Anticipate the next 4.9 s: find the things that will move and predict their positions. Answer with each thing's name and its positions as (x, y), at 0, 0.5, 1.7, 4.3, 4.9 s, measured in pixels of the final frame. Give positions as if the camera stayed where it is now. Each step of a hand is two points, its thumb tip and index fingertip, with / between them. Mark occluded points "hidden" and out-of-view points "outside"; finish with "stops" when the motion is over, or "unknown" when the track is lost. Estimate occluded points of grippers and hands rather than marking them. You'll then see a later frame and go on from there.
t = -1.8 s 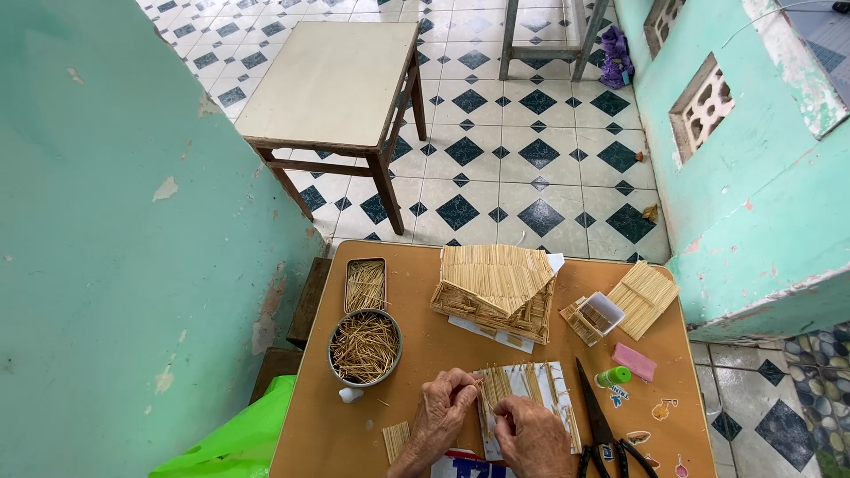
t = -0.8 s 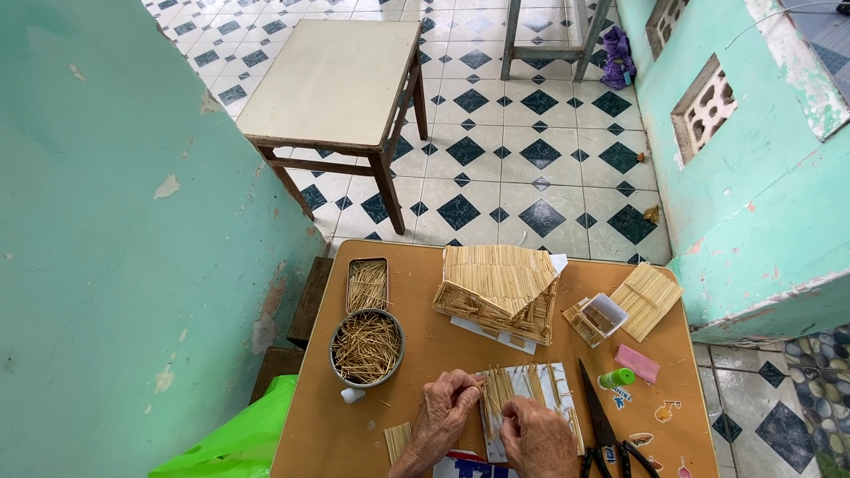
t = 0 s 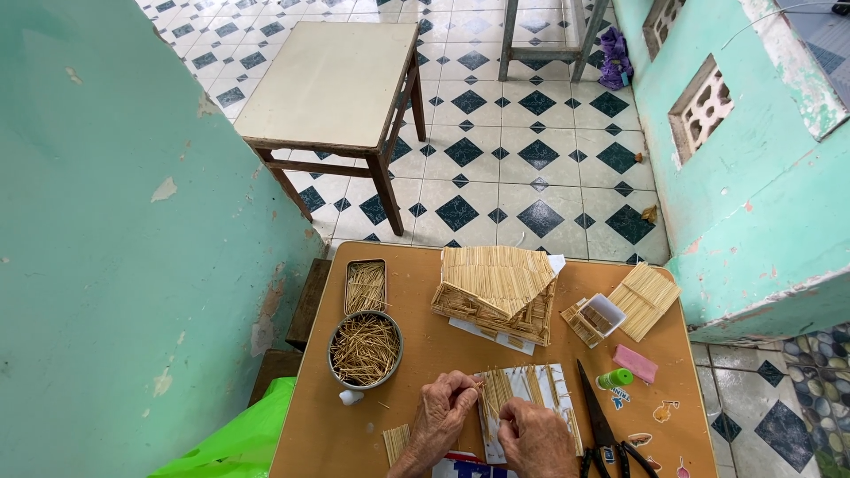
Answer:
white card covered with toothpicks: (527, 412) (527, 412) (527, 412) (527, 412) (538, 398)
single toothpick: hidden hidden hidden (532, 473) (516, 458)
left hand: (475, 389)/(478, 392) (475, 387)/(478, 390) (469, 383)/(473, 388) (481, 374)/(484, 378) (489, 359)/(490, 365)
right hand: (506, 423)/(505, 423) (510, 419)/(508, 421) (498, 413)/(504, 404) (553, 476)/(558, 450) (546, 449)/(537, 433)

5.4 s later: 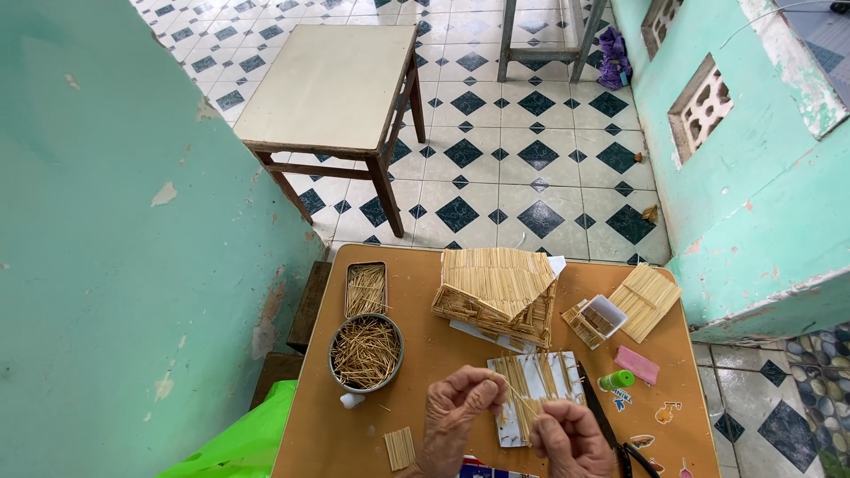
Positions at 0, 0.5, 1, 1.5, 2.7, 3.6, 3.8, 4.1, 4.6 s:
single toothpick: (521, 398) (513, 415) (504, 432) (496, 449) (464, 459) (464, 463) (465, 462) (472, 466) (471, 465)
left hand: (494, 385)/(501, 382) (496, 384)/(501, 384) (467, 396)/(474, 396) (469, 447)/(476, 449) (445, 445)/(453, 451) (452, 457)/(460, 464) stops
right hand: (544, 419)/(545, 408) (492, 413)/(500, 397) (545, 445)/(546, 430) (501, 476)/(505, 456) outside/(473, 469) (483, 474)/(479, 470) (485, 476)/(480, 466) (502, 477)/(492, 474) outside/(482, 476)

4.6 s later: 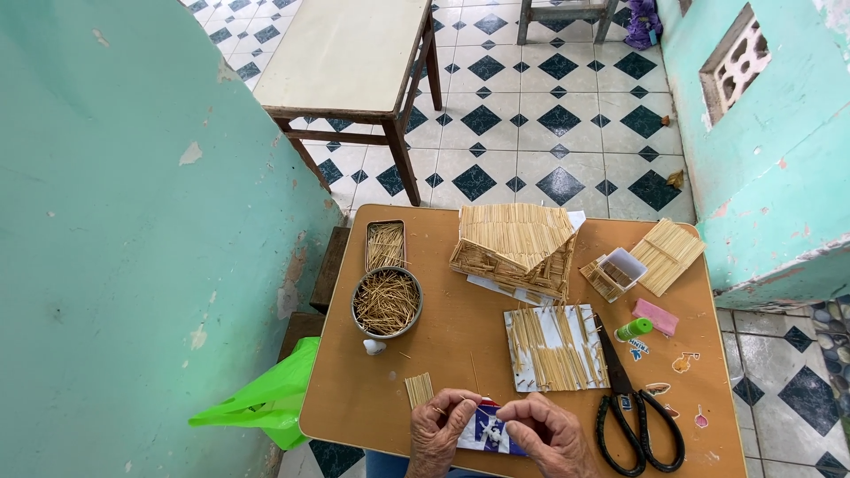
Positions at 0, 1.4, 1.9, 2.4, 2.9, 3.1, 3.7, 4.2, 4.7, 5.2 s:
single toothpick: (489, 405) (500, 389) (493, 386) (500, 381) (502, 387) (502, 387) (503, 389) (504, 395) (503, 406) (502, 401)
left hand: (473, 400)/(479, 400) (488, 372)/(494, 374) (484, 367)/(487, 374) (494, 376)/(498, 381) (497, 381)/(497, 382) (496, 382)/(493, 386) (503, 388)/(500, 390) (501, 393)/(499, 396) (494, 390)/(490, 394) (502, 403)/(497, 405)
right hand: (509, 423)/(499, 416) (563, 397)/(551, 378) (560, 384)/(541, 370) (509, 395)/(506, 382) (510, 391)/(507, 388) (510, 393)/(505, 389) (505, 390)/(504, 401) (508, 403)/(510, 413) (512, 417)/(517, 425) (508, 401)/(502, 410)

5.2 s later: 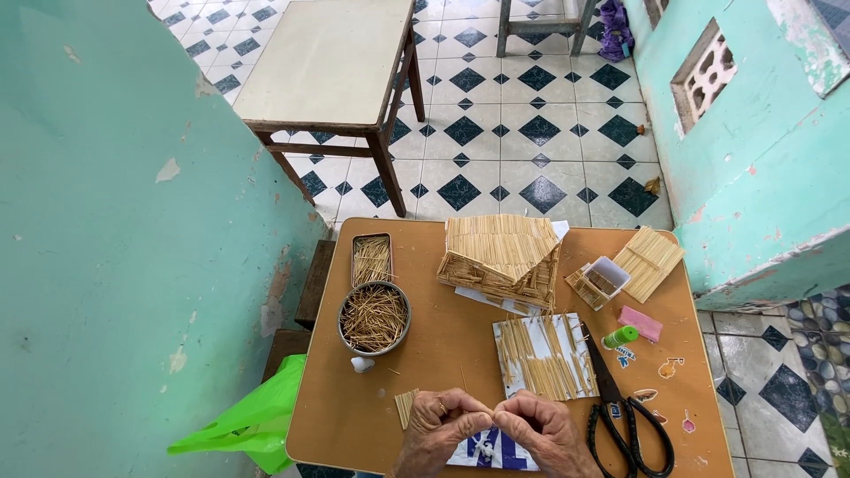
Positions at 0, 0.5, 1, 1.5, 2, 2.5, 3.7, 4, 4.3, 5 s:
single toothpick: (493, 416) (494, 419) (491, 419) (485, 413) (484, 418) (482, 419) (486, 423) (484, 421) (491, 423) (480, 404)
left hand: (493, 418)/(489, 420) (493, 417)/(485, 418) (488, 416)/(485, 412) (483, 411)/(479, 419) (477, 403)/(473, 415) (466, 395)/(462, 407) (475, 399)/(470, 410) (472, 397)/(468, 408) (484, 402)/(477, 413) (463, 384)/(461, 396)
right hand: (499, 415)/(493, 424) (499, 417)/(498, 427) (499, 419)/(497, 427) (489, 416)/(488, 428) (492, 421)/(494, 430) (497, 436)/(501, 439) (504, 450)/(505, 454) (529, 427)/(517, 434) (512, 421)/(502, 414) (515, 439)/(516, 433)

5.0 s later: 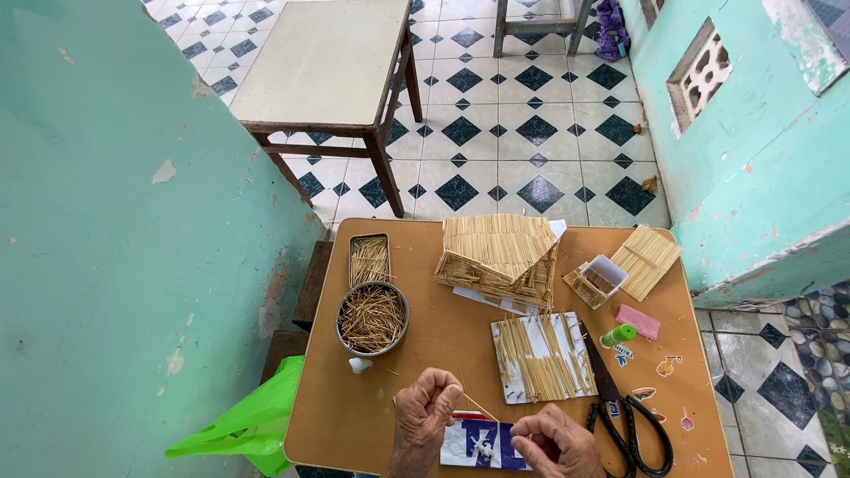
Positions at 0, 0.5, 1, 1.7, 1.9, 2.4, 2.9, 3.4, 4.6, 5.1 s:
single toothpick: (478, 405) (498, 384) (523, 366) (532, 362) (530, 357) (529, 355) (520, 352) (519, 352) hidden hidden
left hand: (461, 386)/(460, 397) (486, 369)/(485, 380) (513, 350)/(506, 358) (481, 340)/(485, 341) (486, 353)/(488, 344) (490, 357)/(495, 348) (490, 359)/(493, 352) (490, 358)/(493, 353) (476, 342)/(497, 332) (475, 345)/(497, 331)
right hand: (513, 440)/(515, 434) (533, 418)/(534, 388) (532, 398)/(550, 369) (527, 374)/(541, 353) (522, 368)/(534, 349) (523, 372)/(535, 352) (516, 359)/(525, 343) (515, 359)/(523, 345) stops

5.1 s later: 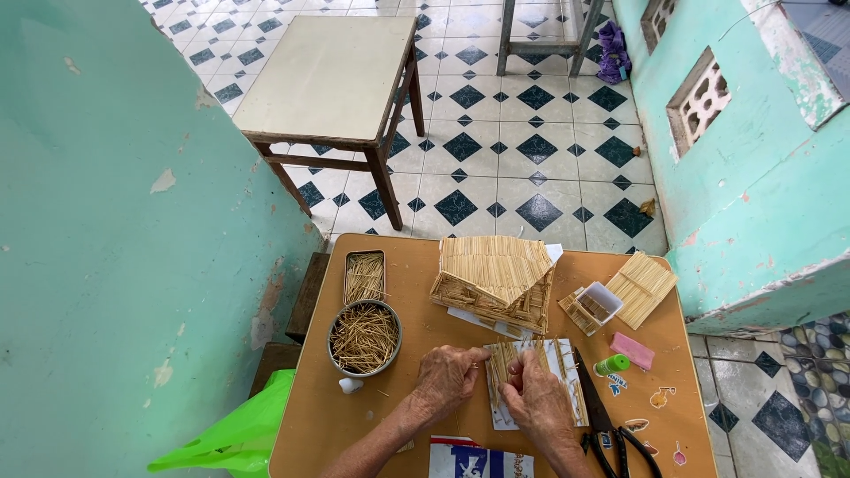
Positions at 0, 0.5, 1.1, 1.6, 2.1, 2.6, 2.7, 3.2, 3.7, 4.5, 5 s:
small bunch of toothpicks: hidden hidden hidden hidden hidden hidden hidden hidden (476, 376) (471, 393) (465, 390)
left hand: (468, 367)/(490, 353) (469, 367)/(490, 353) (469, 368)/(489, 354) (469, 368)/(489, 353) (467, 366)/(488, 352) (466, 365)/(488, 358) (466, 364)/(489, 358) (470, 373)/(480, 339) (482, 389)/(483, 382) (456, 353)/(503, 379) (459, 357)/(500, 377)
right hand: (504, 385)/(513, 375) (515, 384)/(512, 375) (518, 391)/(503, 379) (518, 387)/(505, 372) (514, 386)/(495, 366) (518, 389)/(499, 368) (517, 387)/(500, 370) (496, 371)/(508, 357) (487, 363)/(500, 358) (514, 362)/(519, 351) (518, 357)/(517, 348)

